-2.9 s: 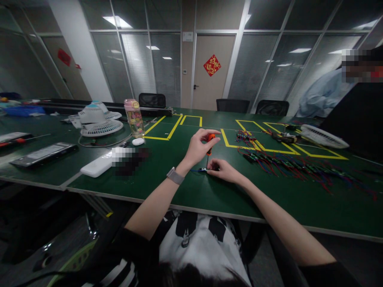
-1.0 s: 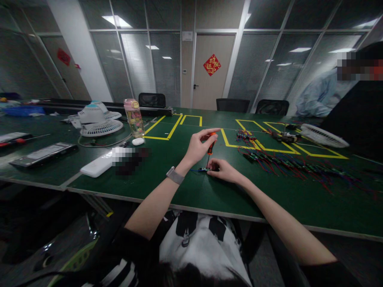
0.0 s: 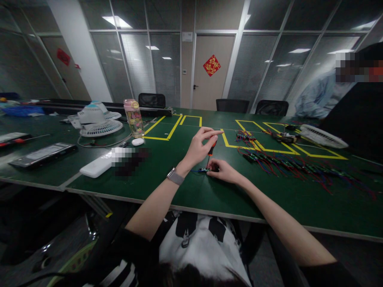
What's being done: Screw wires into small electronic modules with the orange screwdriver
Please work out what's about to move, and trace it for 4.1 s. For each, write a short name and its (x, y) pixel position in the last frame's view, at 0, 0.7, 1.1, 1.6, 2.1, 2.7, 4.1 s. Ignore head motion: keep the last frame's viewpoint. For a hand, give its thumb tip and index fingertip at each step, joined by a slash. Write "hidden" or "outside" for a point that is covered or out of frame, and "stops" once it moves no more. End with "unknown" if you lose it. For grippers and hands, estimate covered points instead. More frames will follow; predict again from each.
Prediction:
left hand: (217, 137)/(224, 134) (219, 139)/(221, 133) (219, 138)/(221, 132) (216, 136)/(222, 130) (214, 135)/(222, 128) (215, 135)/(216, 130) (216, 137)/(219, 131)

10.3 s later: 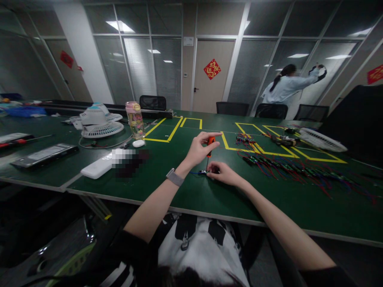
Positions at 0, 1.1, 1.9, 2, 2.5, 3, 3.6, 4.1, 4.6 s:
left hand: (219, 143)/(222, 134) (215, 138)/(222, 132) (214, 137)/(220, 131) (215, 138)/(221, 131) (215, 143)/(220, 134) (217, 145)/(222, 137) (212, 136)/(217, 134) (217, 145)/(221, 133) (219, 148)/(225, 138)

